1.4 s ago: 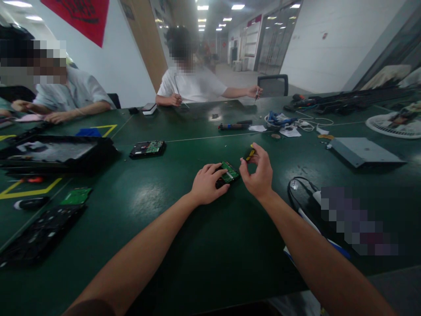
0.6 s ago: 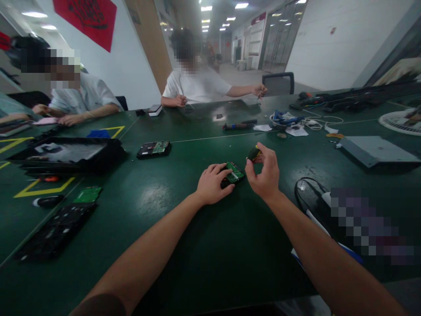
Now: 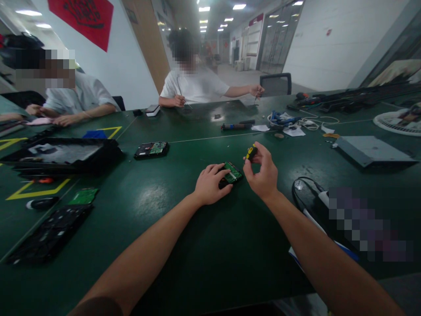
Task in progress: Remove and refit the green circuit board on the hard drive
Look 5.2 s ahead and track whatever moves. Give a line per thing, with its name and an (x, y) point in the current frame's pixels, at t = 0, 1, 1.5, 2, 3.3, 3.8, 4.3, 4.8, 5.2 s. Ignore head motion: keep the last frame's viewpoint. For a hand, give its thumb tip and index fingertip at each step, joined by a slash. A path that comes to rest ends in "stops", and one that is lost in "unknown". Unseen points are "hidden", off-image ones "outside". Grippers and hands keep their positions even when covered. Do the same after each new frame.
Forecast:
right hand: (247, 161)/(256, 142) (245, 162)/(255, 143) (245, 162)/(255, 143) (245, 162)/(254, 142) (246, 160)/(254, 143) (256, 149)/(253, 140) (256, 148)/(253, 147) (259, 148)/(251, 150) (262, 149)/(250, 152)

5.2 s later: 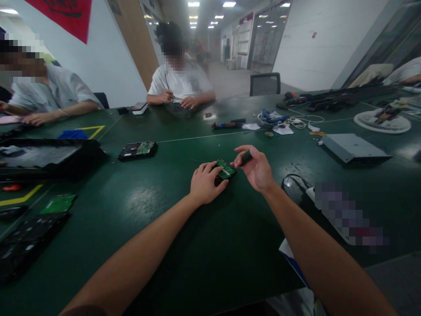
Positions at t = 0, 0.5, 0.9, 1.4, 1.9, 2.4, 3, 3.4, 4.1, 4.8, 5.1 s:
black and yellow screwdriver: (245, 159) (244, 160) (240, 159) (243, 158) (255, 158) (254, 159) (250, 160) (245, 164) (244, 164) (247, 162) (247, 162)
right hand: (251, 148)/(239, 151) (252, 146)/(239, 151) (244, 147)/(235, 155) (253, 142)/(240, 153) (268, 139)/(254, 152) (267, 139)/(253, 157) (256, 144)/(245, 158) (249, 147)/(238, 159) (250, 148)/(241, 159) stops

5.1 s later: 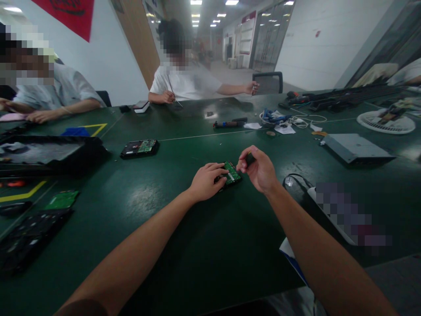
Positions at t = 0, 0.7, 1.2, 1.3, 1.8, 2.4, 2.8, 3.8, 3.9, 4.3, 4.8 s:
left hand: (225, 178)/(229, 171) (224, 179)/(229, 171) (224, 176)/(228, 172) (224, 175)/(229, 172) (223, 176)/(228, 171) (224, 176)/(229, 172) (227, 180)/(225, 180) (224, 172)/(224, 170) (229, 180)/(228, 168) (230, 192)/(232, 172) (227, 188)/(230, 170)
right hand: (253, 145)/(243, 157) (253, 144)/(243, 156) (254, 144)/(244, 157) (254, 144)/(244, 156) (255, 144)/(244, 156) (255, 144)/(244, 157) (255, 144)/(244, 156) (256, 144)/(244, 156) (256, 144)/(244, 156) (264, 140)/(244, 153) (252, 147)/(246, 156)

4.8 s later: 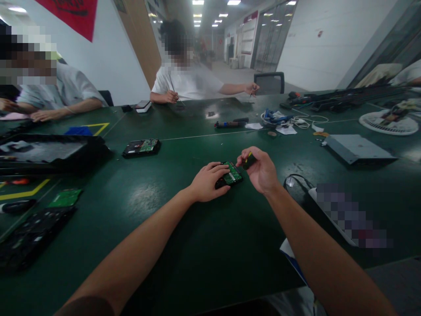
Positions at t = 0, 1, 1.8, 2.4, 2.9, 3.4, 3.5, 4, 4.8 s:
right hand: (254, 147)/(248, 156) (264, 141)/(245, 155) (257, 143)/(243, 152) (263, 141)/(242, 151) (255, 147)/(247, 155) (256, 146)/(249, 156) (257, 146)/(250, 156) (258, 144)/(245, 154) (266, 141)/(247, 155)

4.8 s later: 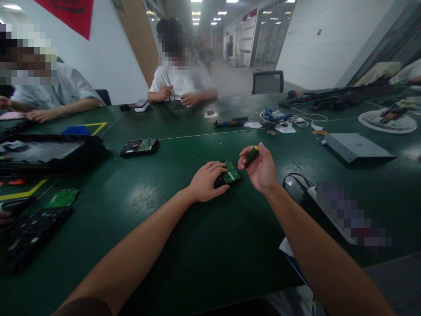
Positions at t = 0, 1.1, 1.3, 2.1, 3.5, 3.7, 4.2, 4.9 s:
right hand: (265, 139)/(246, 154) (257, 143)/(247, 154) (263, 140)/(244, 155) (264, 139)/(244, 150) (257, 141)/(244, 152) (255, 143)/(247, 152) (257, 142)/(241, 151) (266, 139)/(245, 150)

